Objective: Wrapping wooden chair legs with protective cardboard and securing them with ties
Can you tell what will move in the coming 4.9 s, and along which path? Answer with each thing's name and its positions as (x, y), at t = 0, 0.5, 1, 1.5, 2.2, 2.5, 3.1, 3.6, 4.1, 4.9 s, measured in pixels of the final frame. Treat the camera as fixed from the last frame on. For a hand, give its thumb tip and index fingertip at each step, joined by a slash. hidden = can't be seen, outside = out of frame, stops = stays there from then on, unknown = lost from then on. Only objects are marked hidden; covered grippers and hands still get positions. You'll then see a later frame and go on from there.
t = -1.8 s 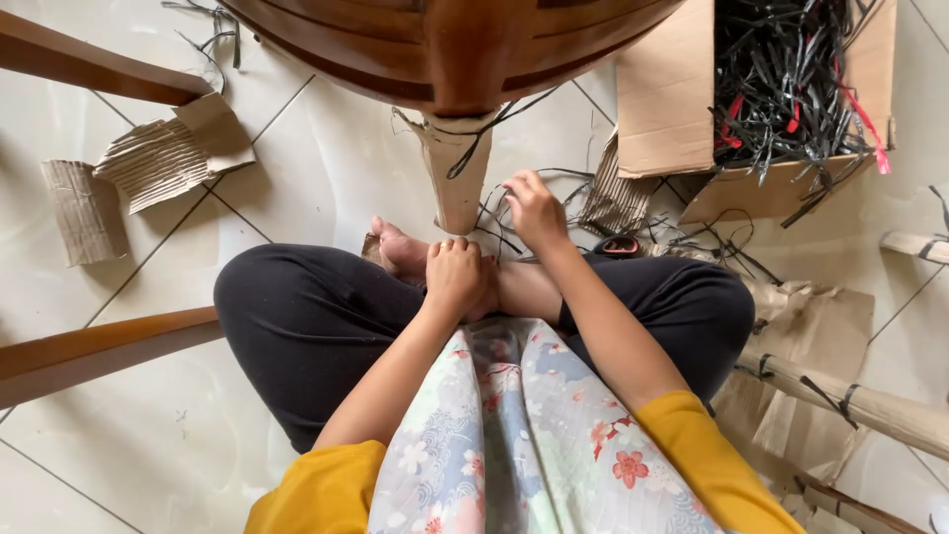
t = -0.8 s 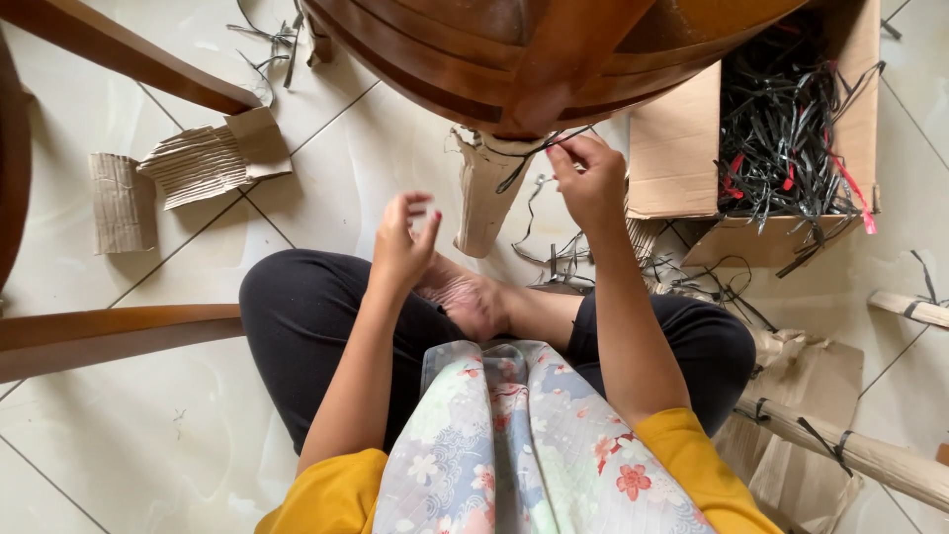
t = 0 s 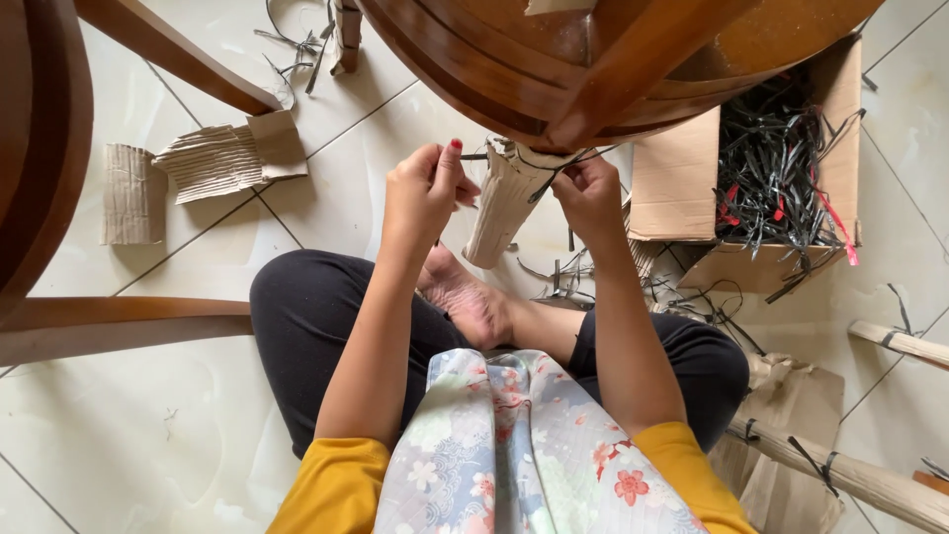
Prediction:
black plastic tie strip: (512, 160) (500, 185) (511, 209) (513, 248) (555, 211) (551, 220) (544, 209) (540, 208) (544, 207) (536, 203)
left hand: (456, 143)/(459, 184) (468, 181)/(482, 212) (515, 248)/(509, 246) (436, 146)/(446, 144) (536, 205)/(535, 205) (542, 207)/(553, 205) (542, 208)/(551, 205) (538, 228)/(546, 235) (531, 214)/(541, 218) (523, 197)/(534, 204)
right hand: (553, 182)/(551, 177) (518, 206)/(515, 199) (505, 223)/(501, 205) (524, 223)/(509, 215) (559, 227)/(587, 204) (541, 234)/(580, 219) (553, 220)/(550, 213) (539, 218)/(559, 186) (549, 214)/(552, 207) (542, 220)/(555, 210)

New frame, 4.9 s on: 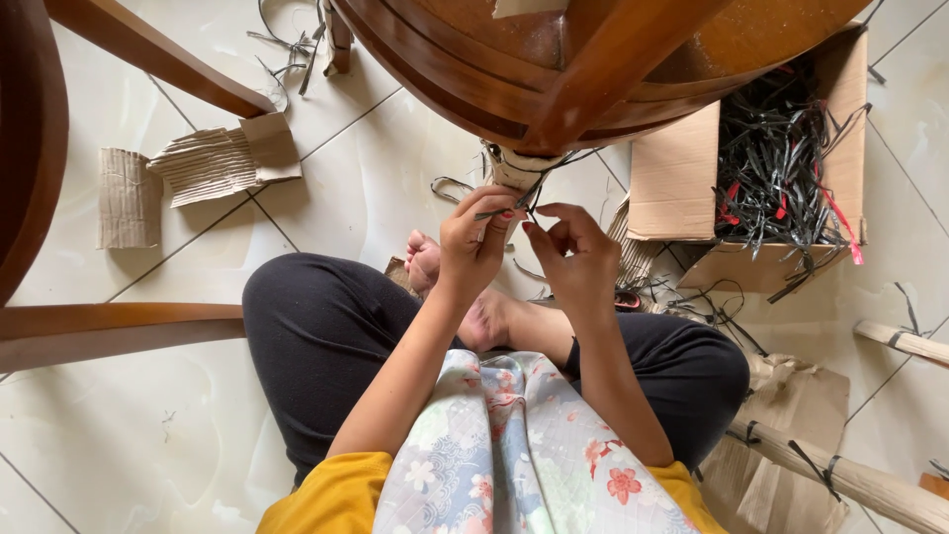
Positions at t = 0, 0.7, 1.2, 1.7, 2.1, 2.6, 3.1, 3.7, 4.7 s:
black plastic tie strip: (525, 208) (532, 203) (528, 186) (522, 184) (515, 192) (526, 186) (538, 185) (530, 186) (529, 185)
left hand: (510, 202)/(521, 210) (522, 206)/(538, 218) (496, 191)/(517, 208) (500, 209)/(523, 225) (511, 207)/(508, 191) (531, 192)/(538, 197) (536, 192)/(515, 198) (535, 191)/(524, 195) (519, 200)/(517, 174)
right hand: (531, 224)/(544, 215) (601, 230)/(585, 248) (552, 192)/(558, 197) (541, 172)/(535, 163) (532, 168)/(530, 174) (535, 173)/(534, 183) (577, 222)/(569, 241) (548, 194)/(549, 185) (537, 196)/(534, 190)

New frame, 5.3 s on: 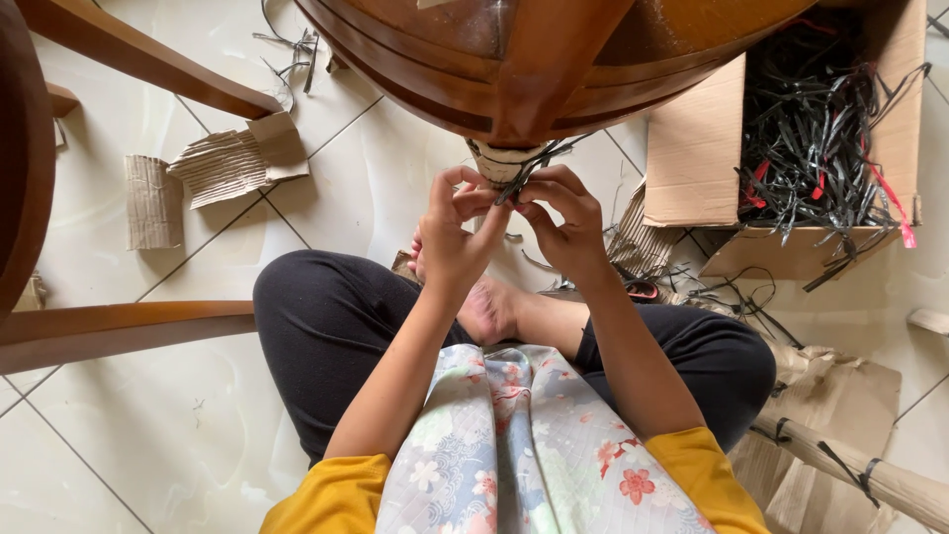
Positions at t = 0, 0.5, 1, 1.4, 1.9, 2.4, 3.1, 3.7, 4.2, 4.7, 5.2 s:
black plastic tie strip: hidden hidden hidden hidden hidden hidden (553, 271) (604, 254) (574, 240) (605, 237) (643, 207)
left hand: (508, 204)/(481, 179) (510, 205)/(471, 177) (503, 213)/(481, 209) (494, 216)/(480, 218) (495, 225)/(476, 229) (500, 274)/(487, 248) (541, 300)/(541, 290) (537, 287)/(521, 283) (536, 292)/(513, 286) (533, 290)/(507, 287) (532, 301)/(526, 295)
right hand: (521, 198)/(518, 200) (515, 202)/(520, 200) (529, 196)/(523, 200) (546, 173)/(540, 180) (538, 163)/(540, 168) (592, 266)/(595, 247) (568, 280)/(575, 276) (639, 258)/(639, 250) (569, 253)/(576, 257) (648, 211)/(632, 222) (653, 239)/(640, 211)

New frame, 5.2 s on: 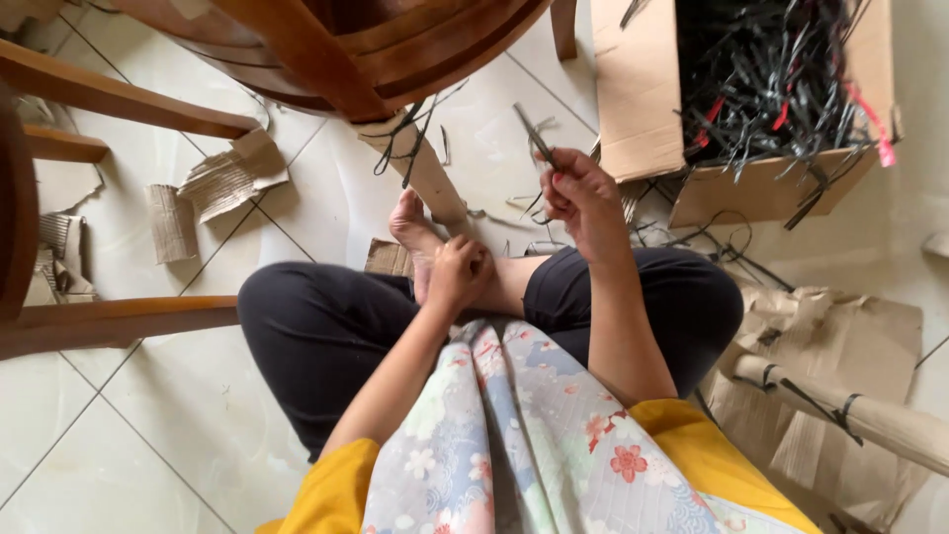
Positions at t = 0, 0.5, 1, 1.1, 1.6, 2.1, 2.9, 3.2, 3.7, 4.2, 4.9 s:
black plastic tie strip: (540, 145) (497, 294) (457, 371) (457, 356) (478, 170) (450, 140) (446, 179) (443, 204) (436, 202) (434, 200) (432, 192)
left hand: (489, 259)/(483, 255) (445, 355)/(453, 349) (450, 372)/(442, 363) (443, 362)/(441, 350) (401, 242)/(400, 238) (391, 160)/(397, 131) (412, 210)/(412, 204) (436, 202)/(433, 193) (433, 196)/(430, 186) (435, 200)/(431, 193) (428, 195)/(434, 205)
right hand: (553, 175)/(540, 150) (514, 234)/(510, 213) (457, 382)/(449, 352) (455, 337)/(459, 346) (514, 167)/(508, 172) (463, 137)/(459, 142) (459, 193)/(454, 193) (445, 211)/(448, 202) (427, 218)/(436, 213) (419, 218)/(424, 211) (442, 195)/(434, 190)

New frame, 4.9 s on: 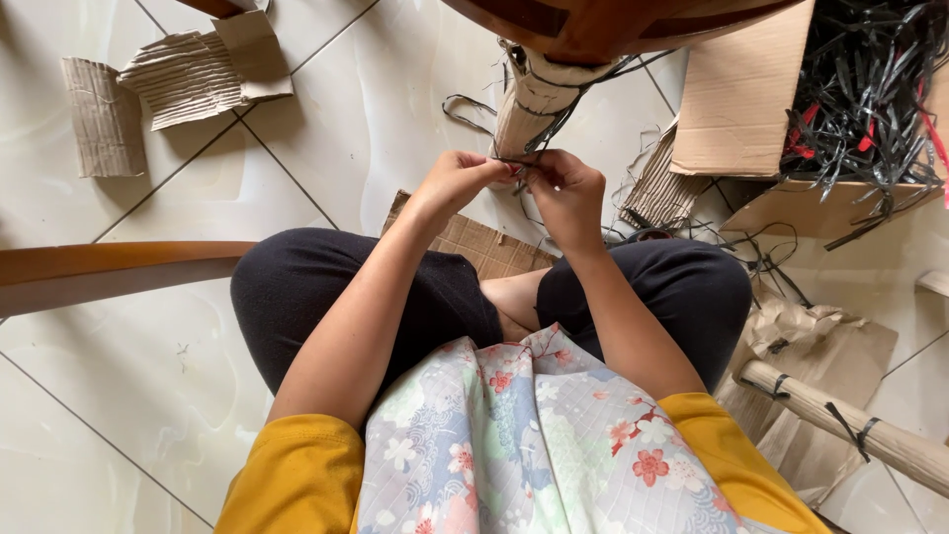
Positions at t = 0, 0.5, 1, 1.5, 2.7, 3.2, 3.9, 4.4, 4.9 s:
left hand: (517, 167)/(515, 179) (521, 177)/(499, 168) (516, 172)/(515, 167) (489, 147)/(497, 164) (457, 106)/(469, 133) (496, 145)/(497, 172) (522, 160)/(530, 158) (535, 154)/(534, 161) (537, 163)/(536, 157)
right hand: (531, 170)/(526, 163) (522, 171)/(523, 163) (519, 175)/(528, 163) (537, 181)/(536, 173) (545, 171)/(547, 180) (544, 143)/(541, 159) (552, 147)/(560, 147) (541, 184)/(551, 181) (516, 205)/(517, 203)

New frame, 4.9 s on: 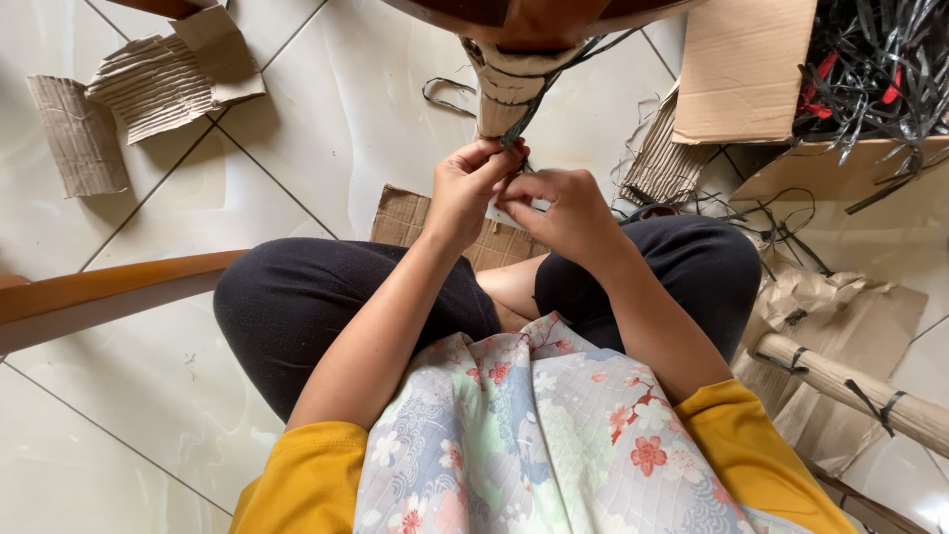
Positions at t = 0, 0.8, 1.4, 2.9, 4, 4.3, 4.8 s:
left hand: (522, 150)/(520, 143) (515, 139)/(515, 143) (516, 141)/(514, 148) (523, 145)/(516, 152) (508, 150)/(499, 156) (521, 145)/(518, 148) (517, 141)/(504, 156)
right hand: (502, 198)/(502, 196) (506, 171)/(525, 155) (513, 163)/(526, 152) (520, 147)/(518, 142) (532, 136)/(537, 117) stops

